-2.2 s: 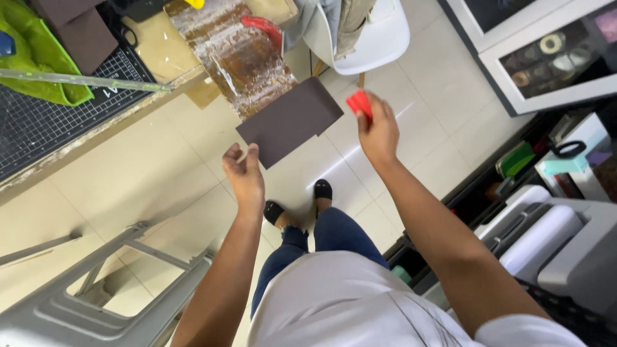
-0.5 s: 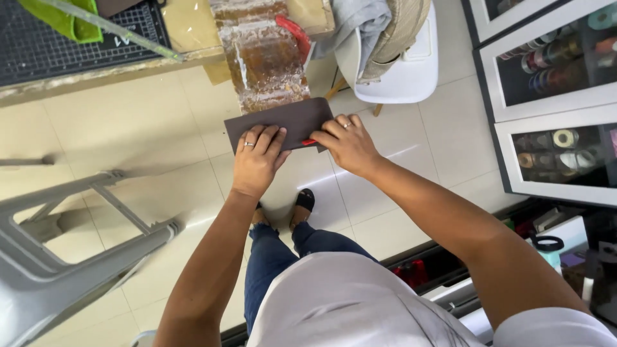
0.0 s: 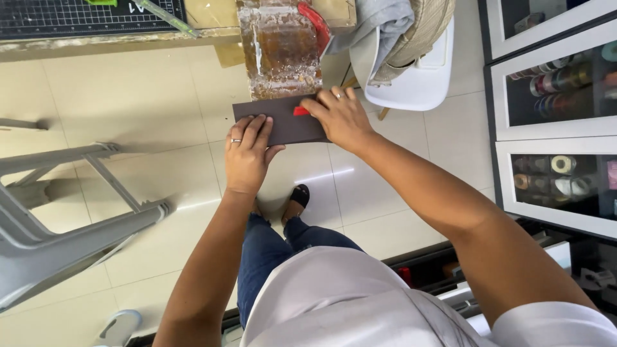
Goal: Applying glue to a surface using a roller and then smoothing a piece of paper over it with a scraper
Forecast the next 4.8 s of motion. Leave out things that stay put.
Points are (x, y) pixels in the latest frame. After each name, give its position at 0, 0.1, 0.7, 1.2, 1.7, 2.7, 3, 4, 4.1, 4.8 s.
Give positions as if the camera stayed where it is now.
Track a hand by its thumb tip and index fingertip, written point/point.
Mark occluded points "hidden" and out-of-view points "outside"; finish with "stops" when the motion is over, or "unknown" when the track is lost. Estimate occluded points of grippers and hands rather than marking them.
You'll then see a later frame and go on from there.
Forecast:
red plastic scraper: (302, 111) (300, 108) (264, 109) (254, 115) (268, 108) (253, 125) (252, 136) (245, 126) (245, 120) (238, 119)
box wrapped in dark brown paper: (281, 120) (282, 121) (285, 121) (294, 122) (295, 119) (296, 125) (296, 124) (294, 130) (295, 126) (293, 123)
left hand: (285, 145)/(270, 121) (283, 145)/(264, 121) (277, 145)/(240, 122) (284, 145)/(246, 129) (285, 146)/(253, 132) (282, 148)/(253, 134) (281, 147)/(252, 133) (239, 152)/(240, 134) (234, 150)/(241, 132) (229, 144)/(241, 129)
right hand: (311, 113)/(305, 105) (309, 109)/(301, 99) (275, 115)/(265, 103) (270, 118)/(258, 109) (279, 115)/(268, 104) (267, 129)/(246, 111) (269, 137)/(245, 121) (263, 126)/(237, 115) (265, 126)/(238, 114) (259, 123)/(235, 114)

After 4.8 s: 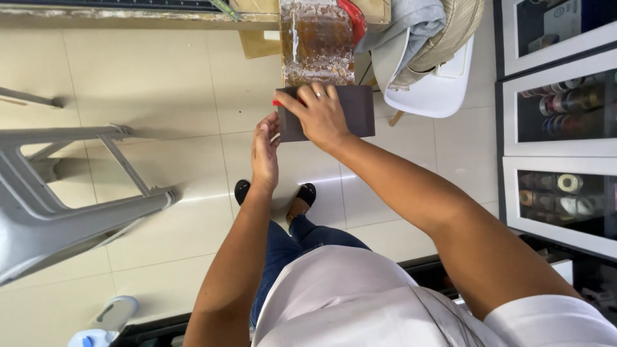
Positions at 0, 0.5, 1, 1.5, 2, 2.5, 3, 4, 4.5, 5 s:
red plastic scraper: (278, 102) (316, 109) (351, 109) (318, 115) (297, 123) (364, 113) (352, 110) (274, 92) (277, 110) (286, 116)
left hand: (263, 128)/(274, 115) (268, 121)/(281, 114) (272, 117)/(282, 114) (274, 119)/(281, 118) (278, 121)/(280, 118) (313, 135)/(280, 110) (313, 133)/(275, 102) (304, 134)/(280, 116) stops
right hand: (297, 108)/(275, 96) (329, 116)/(325, 91) (343, 122)/(355, 99) (317, 128)/(327, 107) (309, 135)/(315, 118) (360, 124)/(373, 104) (344, 126)/(353, 107) (286, 102)/(278, 94) (293, 115)/(280, 106) (299, 115)/(286, 103)

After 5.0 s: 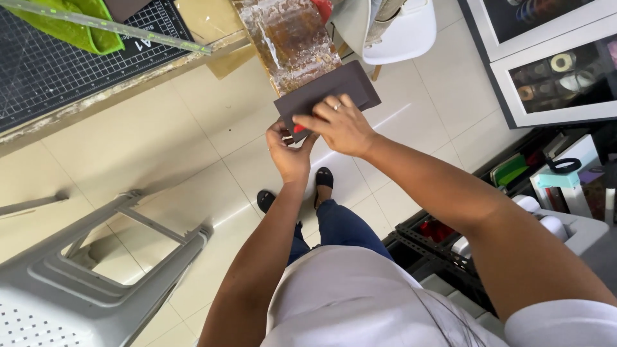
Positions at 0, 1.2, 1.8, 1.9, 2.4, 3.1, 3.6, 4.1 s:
red plastic scraper: (299, 127) (286, 117) (283, 120) (277, 113) (290, 110) (285, 117) (298, 123) (272, 108)
left hand: (316, 134)/(285, 127) (310, 132)/(291, 133) (311, 131)/(292, 132) (311, 131)/(292, 132) (297, 134)/(283, 126) (289, 131)/(288, 128) (287, 128)/(286, 126) (288, 126)/(286, 126)
right hand: (310, 121)/(293, 115) (301, 115)/(284, 111) (299, 118)/(281, 115) (295, 112)/(276, 106) (302, 111)/(283, 99) (298, 112)/(284, 109) (309, 123)/(294, 118) (285, 111)/(274, 105)

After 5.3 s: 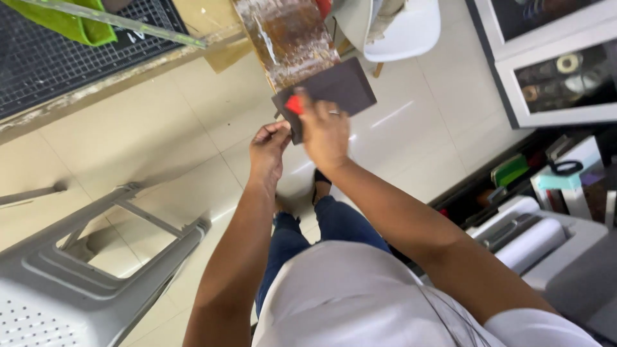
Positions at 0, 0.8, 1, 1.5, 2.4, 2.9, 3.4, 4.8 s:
red plastic scraper: (294, 104) (291, 115) (354, 86) (314, 111) (329, 103) (368, 71) (357, 95) (349, 67)
box wrapped in dark brown paper: (325, 98) (327, 93) (322, 94) (326, 93) (336, 92) (326, 97) (320, 97) (330, 93)
left hand: (290, 120)/(287, 120) (289, 119)/(285, 119) (289, 120)/(285, 119) (289, 119)/(286, 118) (320, 126)/(311, 103) (321, 131)/(305, 95) (333, 126)/(324, 102) (341, 116)/(333, 97)
right hand: (305, 110)/(310, 86) (306, 120)/(306, 97) (346, 103)/(355, 82) (321, 122)/(325, 103) (337, 114)/(340, 91) (372, 88)/(372, 66) (356, 105)/(358, 86) (358, 68)/(348, 61)

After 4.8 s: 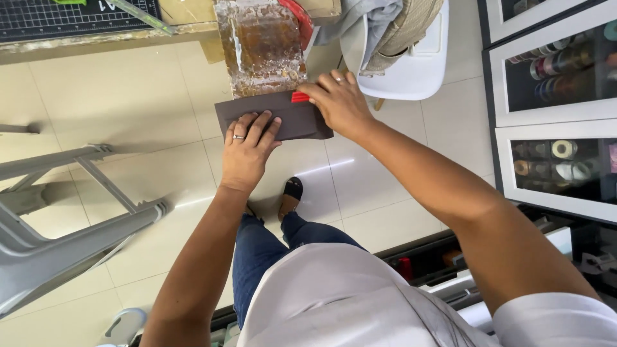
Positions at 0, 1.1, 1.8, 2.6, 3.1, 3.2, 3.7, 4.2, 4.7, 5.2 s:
red plastic scraper: (301, 96) (281, 102) (258, 83) (291, 105) (252, 125) (280, 122) (322, 112) (349, 112) (316, 118) (294, 124)
box wrapped in dark brown paper: (275, 117) (263, 118) (254, 125) (271, 118) (280, 117) (279, 117) (270, 115) (272, 116) (272, 111) (268, 115)
left hand: (281, 142)/(278, 122) (267, 140)/(254, 120) (266, 143)/(226, 125) (229, 162)/(218, 124) (225, 151)/(219, 117) (223, 152)/(220, 117) (222, 152)/(222, 118) (236, 145)/(224, 113) (280, 140)/(280, 126) (281, 137)/(279, 124)
right hand: (309, 100)/(300, 91) (288, 106)/(275, 93) (262, 95)/(252, 73) (280, 119)/(285, 92) (257, 139)/(261, 111) (279, 137)/(285, 111) (305, 124)/(317, 101) (335, 116)/(350, 101) (323, 122)/(318, 112) (307, 116)/(293, 109)

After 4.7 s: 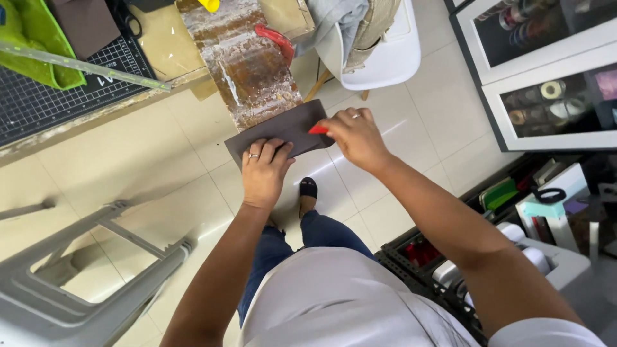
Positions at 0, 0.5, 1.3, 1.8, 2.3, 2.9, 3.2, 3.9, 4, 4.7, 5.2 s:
red plastic scraper: (318, 129) (299, 140) (260, 75) stops
box wrapped in dark brown paper: (280, 135) (277, 140) (276, 145) (281, 150) (282, 151) (281, 140) (280, 143) (271, 147) (271, 147) (264, 144) (272, 143)
small glue roller with yellow handle: (210, 5) (210, 5) (210, 5) (210, 5) (210, 5) outside outside outside outside outside outside
left hand: (293, 159)/(290, 146) (294, 156)/(290, 145) (278, 167)/(266, 154) (300, 177)/(274, 152) (279, 180)/(241, 158) (303, 160)/(314, 147) (304, 176)/(321, 163) (301, 181)/(312, 168) (295, 184)/(306, 169) (289, 180)/(304, 166) (308, 169)/(318, 157)
right hand: (328, 134)/(322, 125) (312, 131)/(299, 129) (310, 121)/(308, 126) (319, 111)/(308, 120) (301, 110)/(308, 86) outside outside outside outside outside outside

